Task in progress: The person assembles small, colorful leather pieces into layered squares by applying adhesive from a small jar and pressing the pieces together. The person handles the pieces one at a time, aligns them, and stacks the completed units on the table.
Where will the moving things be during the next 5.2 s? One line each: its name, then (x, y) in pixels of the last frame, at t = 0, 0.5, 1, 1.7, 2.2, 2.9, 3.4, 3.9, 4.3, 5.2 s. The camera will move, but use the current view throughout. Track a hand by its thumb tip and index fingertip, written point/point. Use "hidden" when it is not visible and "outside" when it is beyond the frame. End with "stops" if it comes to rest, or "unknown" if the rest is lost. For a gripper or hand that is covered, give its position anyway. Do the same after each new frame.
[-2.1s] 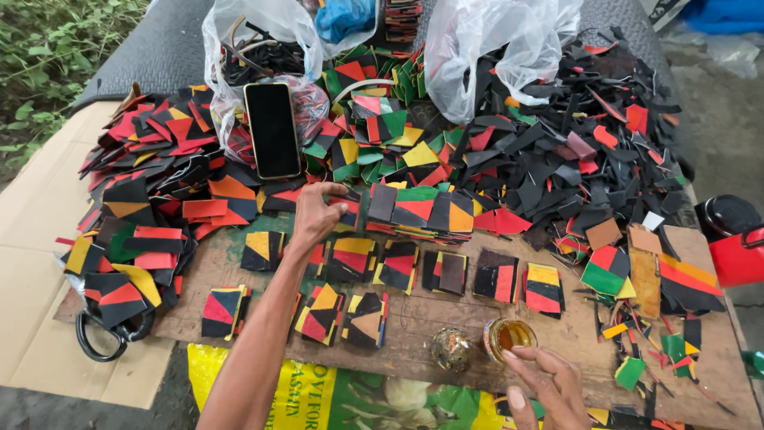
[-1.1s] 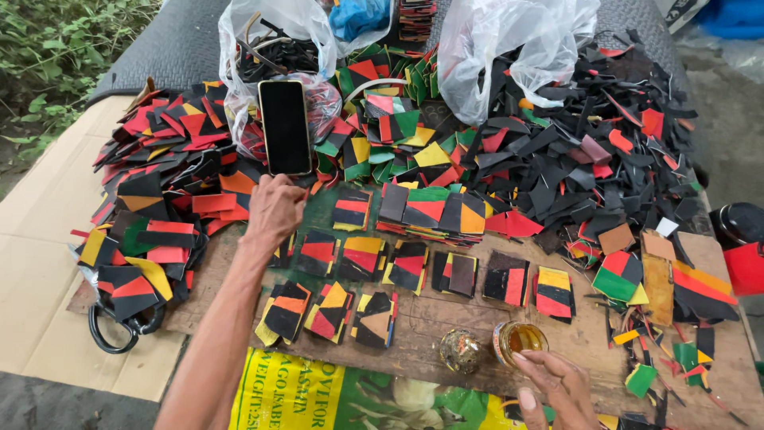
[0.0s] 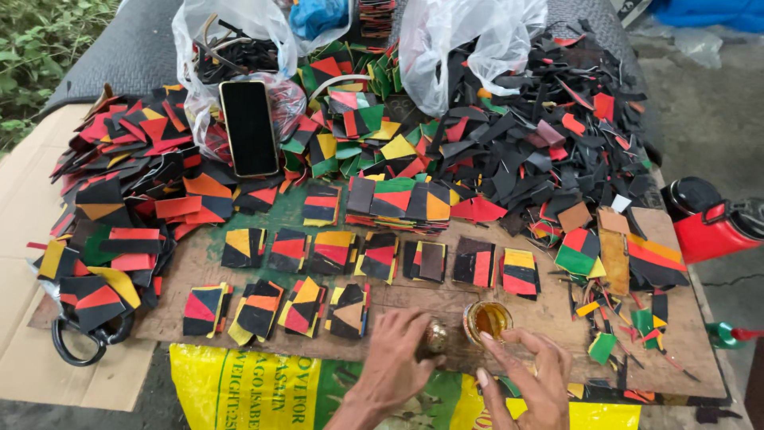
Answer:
glue-crusted yellow jar lid: (433, 336) (458, 387) (462, 377) (465, 377) (471, 377) (482, 391) (469, 395) (462, 387) (464, 379) (490, 413)
left hand: (439, 360)/(427, 312) (459, 411)/(444, 360) (460, 393)/(447, 350) (485, 402)/(450, 351) (476, 400)/(456, 352) (469, 409)/(486, 401) (452, 412)/(468, 399) (444, 381)/(464, 377) (442, 365)/(465, 368) (486, 418)/(475, 372)
right hand: (483, 374)/(487, 338) (462, 406)/(475, 366) (472, 396)/(489, 367) (500, 406)/(504, 376) (487, 397)/(502, 378) (508, 411)/(504, 382) outside/(499, 405) (496, 415)/(512, 391) (493, 422)/(504, 401) (541, 383)/(548, 346)

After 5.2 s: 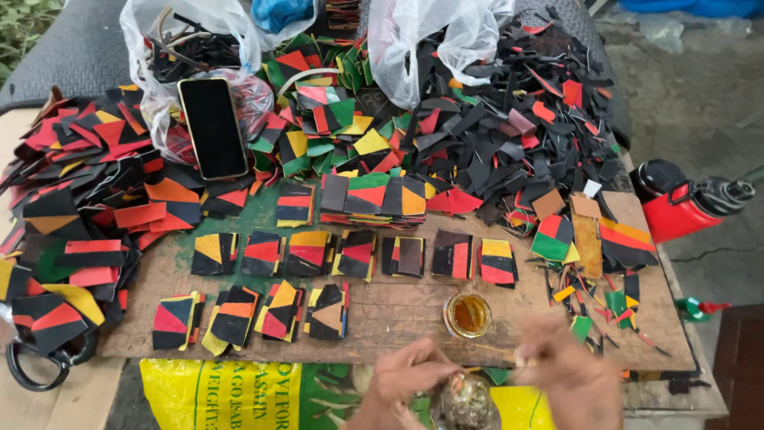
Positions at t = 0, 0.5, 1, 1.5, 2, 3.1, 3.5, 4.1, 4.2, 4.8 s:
small glass glue jar: (467, 314) (478, 328) (483, 323) (462, 374) (450, 368) (457, 365) (446, 362) (436, 352) (431, 344) (465, 358)
glue-crusted yellow jar lid: (464, 401) (476, 306) (480, 305) (477, 354) (473, 347) (479, 345) (474, 339) (459, 325) (452, 312) (478, 325)
left hand: (464, 404)/(452, 359) (485, 329)/(473, 286) (488, 350)/(446, 271) (476, 371)/(459, 322) (466, 362)/(451, 317) (484, 392)/(465, 322) (443, 354)/(438, 308) (459, 362)/(451, 310) (452, 356)/(433, 297) (472, 343)/(463, 303)
right hand: (518, 363)/(523, 326) (477, 345)/(508, 275) (471, 335)/(507, 268) (448, 364)/(459, 288) (440, 354)/(484, 277) (491, 374)/(487, 260) (500, 359)/(478, 259) (456, 305)/(467, 259) (475, 305)/(478, 268) (510, 353)/(513, 333)

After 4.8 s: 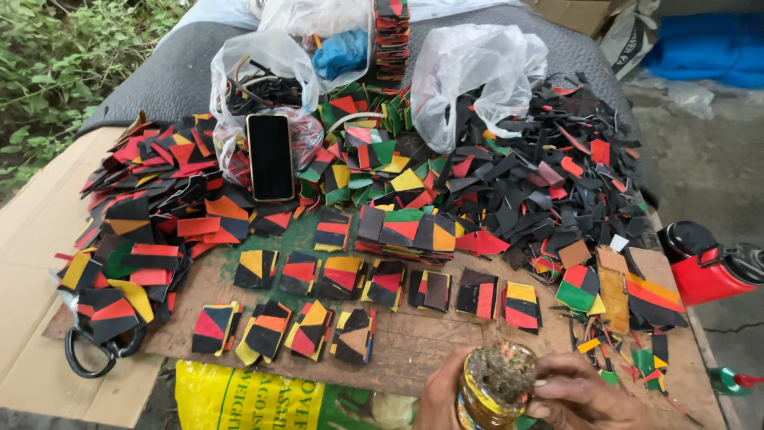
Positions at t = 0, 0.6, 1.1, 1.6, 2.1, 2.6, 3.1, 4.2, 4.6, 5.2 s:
small glass glue jar: (487, 403) (478, 379) (445, 258) (530, 287) (487, 235) (486, 244) (512, 251) (506, 244) stops
glue-crusted yellow jar lid: (501, 373) (491, 350) (455, 231) (540, 269) (488, 220) (489, 231) (519, 240) (513, 232) stops
red leather scrap: (482, 244) (482, 244) (482, 244) (482, 244) (482, 244) (501, 234) hidden (475, 241) stops
left hand: (495, 389)/(487, 348) (500, 380)/(471, 326) (469, 275)/(455, 243) (556, 306)/(539, 257) (503, 247)/(486, 197) (494, 257)/(488, 211) (510, 257)/(520, 222) (474, 395)/(481, 378) (480, 370)/(480, 354) (510, 333)/(521, 306)
right hand: (532, 406)/(536, 385) (513, 366)/(509, 353) (547, 403)/(572, 407) (607, 370)/(604, 398) (549, 285)/(554, 242) (507, 245)/(510, 212) (563, 287)/(573, 273) (548, 324)/(556, 285) (532, 335)/(542, 279) (546, 330)/(543, 285)

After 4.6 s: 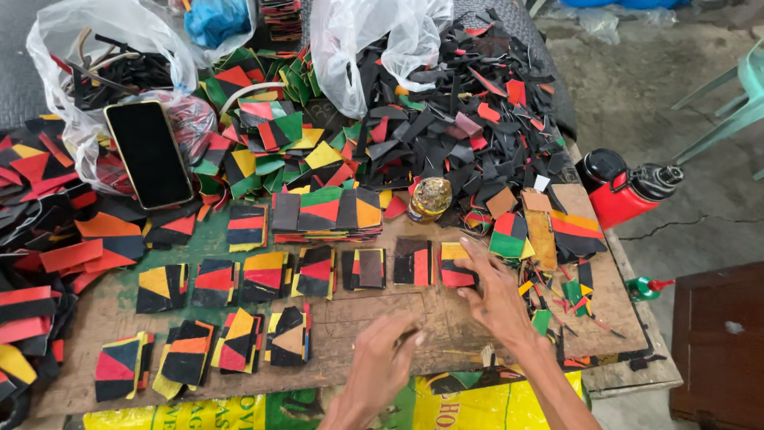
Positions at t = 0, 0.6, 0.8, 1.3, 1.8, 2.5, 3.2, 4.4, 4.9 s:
yellow, black and red striped leather square: (456, 264) (456, 264) (463, 264) (463, 268) (439, 318) (515, 305) (506, 297) (474, 284) (437, 319)
red, black and green leather square: hidden hidden hidden hidden (455, 260) (458, 259) (458, 260) (406, 310) (382, 315)
left hand: (417, 338)/(416, 322) (442, 294)/(449, 267) (441, 285)/(458, 244) (443, 269)/(459, 246) (432, 318)/(429, 266) (456, 286)/(470, 262) (463, 275)/(469, 253) (403, 308)/(383, 265) (374, 313)/(372, 291)
right hand: (463, 291)/(465, 236) (476, 283)/(467, 241) (482, 275)/(473, 235) (487, 302)/(491, 261) (453, 313)/(450, 281) (515, 302)/(516, 289) (509, 293)/(507, 280) (473, 286)/(477, 269) (445, 322)/(447, 301)

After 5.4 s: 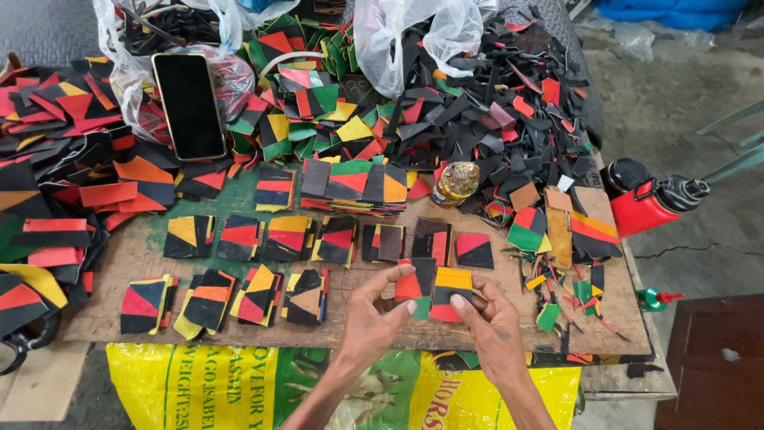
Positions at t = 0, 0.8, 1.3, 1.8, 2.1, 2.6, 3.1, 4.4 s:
left hand: (412, 308)/(410, 269) (409, 307)/(410, 269) (412, 308)/(414, 267) (415, 303)/(416, 264) (414, 302)/(415, 263) (421, 309)/(418, 262) (423, 311)/(419, 261) (432, 294)/(431, 268)
right hand: (457, 301)/(457, 278) (459, 298)/(458, 279) (461, 296)/(460, 276) (464, 300)/(472, 264) (458, 304)/(456, 279) (446, 311)/(451, 282) (446, 314)/(451, 283) (448, 302)/(453, 273)

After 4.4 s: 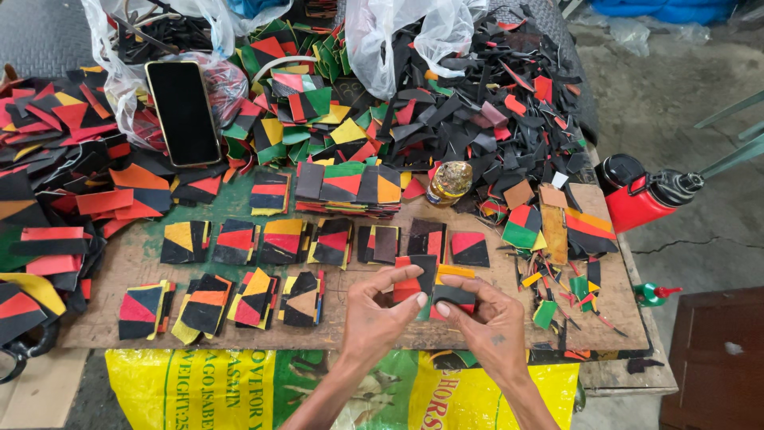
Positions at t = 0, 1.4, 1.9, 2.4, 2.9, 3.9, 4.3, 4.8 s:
yellow, black and red striped leather square: (454, 293) (453, 303) (452, 302) (452, 301) (450, 303) (447, 308) (445, 313) (446, 305)
red, black and green leather square: (414, 284) (419, 286) (419, 286) (418, 288) (415, 289) (414, 295) (411, 297) (410, 300)
right hand: (440, 307)/(444, 277) (447, 303)/(449, 282) (445, 299)/(448, 281) (443, 299)/(449, 276) (444, 298)/(448, 280) (444, 293)/(446, 273) stops

